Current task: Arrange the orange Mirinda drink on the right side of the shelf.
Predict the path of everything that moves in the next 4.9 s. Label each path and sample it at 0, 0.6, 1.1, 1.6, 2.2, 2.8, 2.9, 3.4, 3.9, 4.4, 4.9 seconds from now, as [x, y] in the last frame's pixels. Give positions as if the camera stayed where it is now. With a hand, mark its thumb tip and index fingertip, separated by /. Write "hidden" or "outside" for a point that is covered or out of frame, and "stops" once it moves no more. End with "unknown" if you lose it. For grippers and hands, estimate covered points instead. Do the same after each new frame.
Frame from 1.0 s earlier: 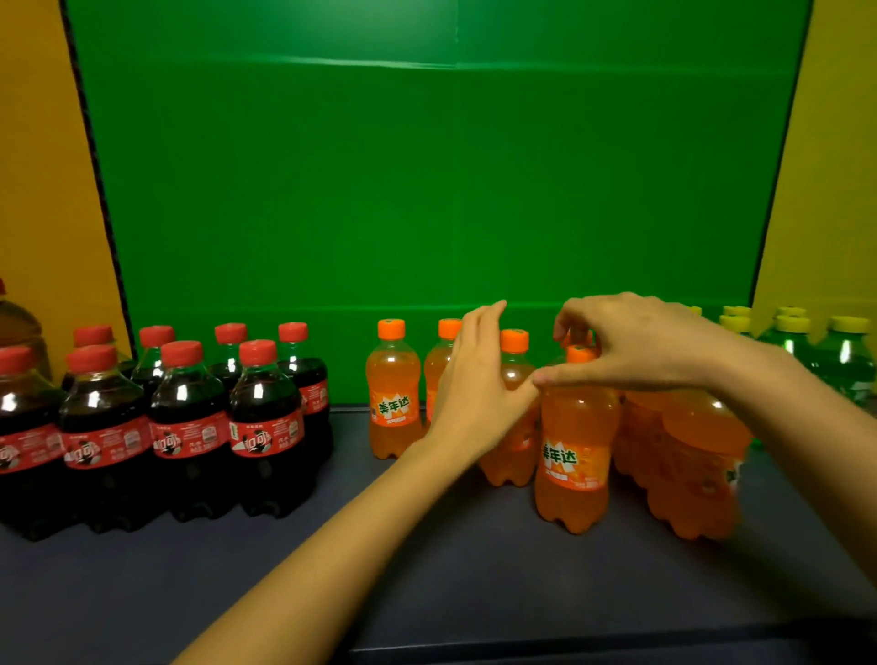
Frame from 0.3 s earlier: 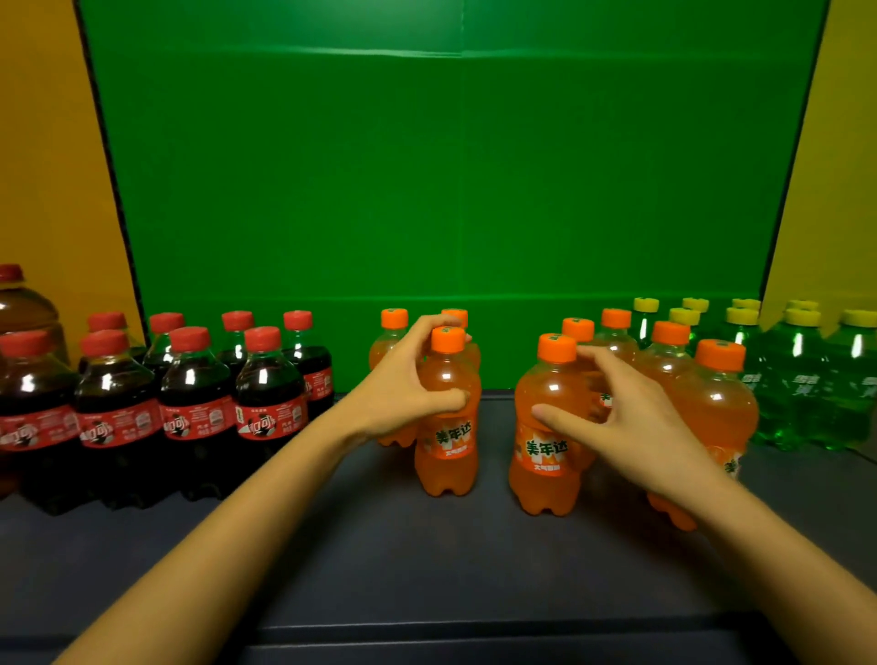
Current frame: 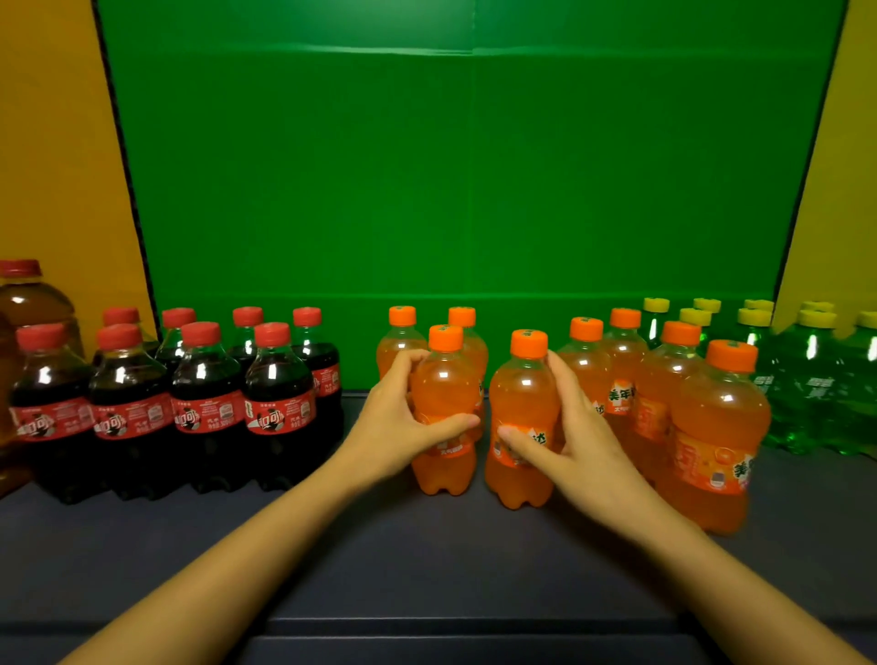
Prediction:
orange Mirinda bottle: [445, 411] [393, 404] stops
orange Mirinda bottle: [523, 420] [459, 403] stops
orange Mirinda bottle: [586, 385] [586, 385] [586, 385] [586, 385] [558, 388] [527, 376] [522, 376] [513, 367] stops
orange Mirinda bottle: [623, 376] [623, 376] [623, 376] [623, 376] [643, 374] [611, 368] [604, 367] [585, 363] stops
orange Mirinda bottle: [666, 404] [666, 404] [666, 404] [666, 404] [666, 404] [666, 404] [666, 404] [666, 404] [658, 398] [660, 403] [567, 408]
orange Mirinda bottle: [715, 439] [715, 439] [715, 439] [715, 439] [715, 439] [715, 439] [715, 439] [715, 439] [714, 439] [791, 428] [670, 400]
left hand: [484, 424]/[447, 356] [423, 411]/[390, 347] [409, 372]/[376, 318] [631, 372]/[575, 302] [579, 374]/[552, 317] [546, 360]/[522, 312] [543, 360]/[517, 313] [617, 353]/[609, 280] [667, 434]/[633, 334] [708, 431]/[648, 373] [609, 437]/[572, 364]
right hand: [496, 425]/[533, 336] [432, 408]/[480, 338] [461, 407]/[493, 351] [633, 271]/[619, 262] [615, 343]/[612, 334] [593, 355]/[577, 336] [585, 353]/[568, 335] [610, 278]/[596, 268] [683, 510]/[700, 425] [729, 469]/[775, 425] [636, 453]/[666, 398]

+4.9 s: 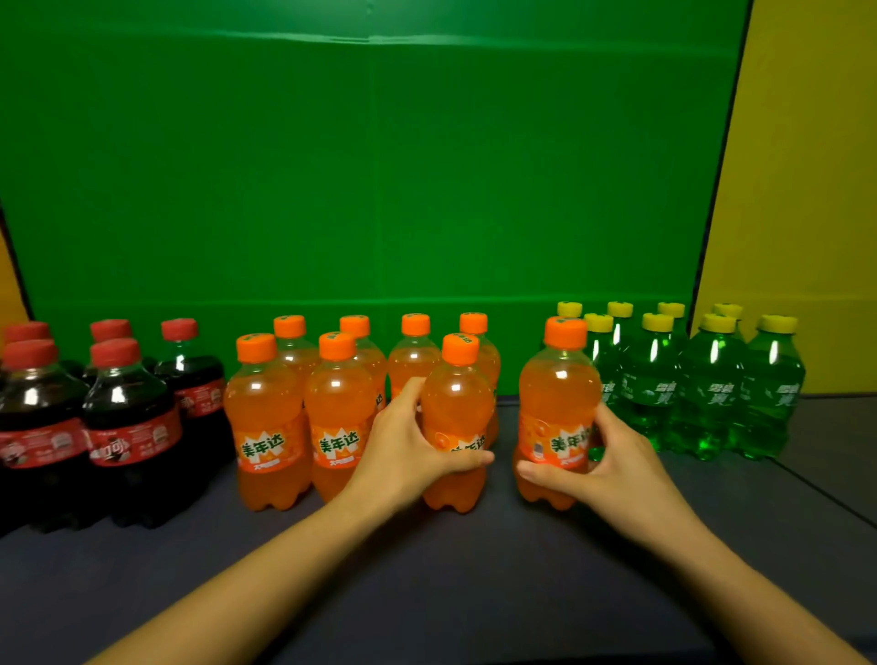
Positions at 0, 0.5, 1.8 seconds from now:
orange Mirinda bottle: [456, 424] [436, 423] [427, 422]
orange Mirinda bottle: [558, 414] [503, 422] [495, 418]
left hand: [493, 456]/[458, 378] [474, 451]/[408, 343] [332, 456]/[271, 368]
right hand: [514, 474]/[549, 413] [463, 476]/[494, 404] [446, 455]/[482, 378]

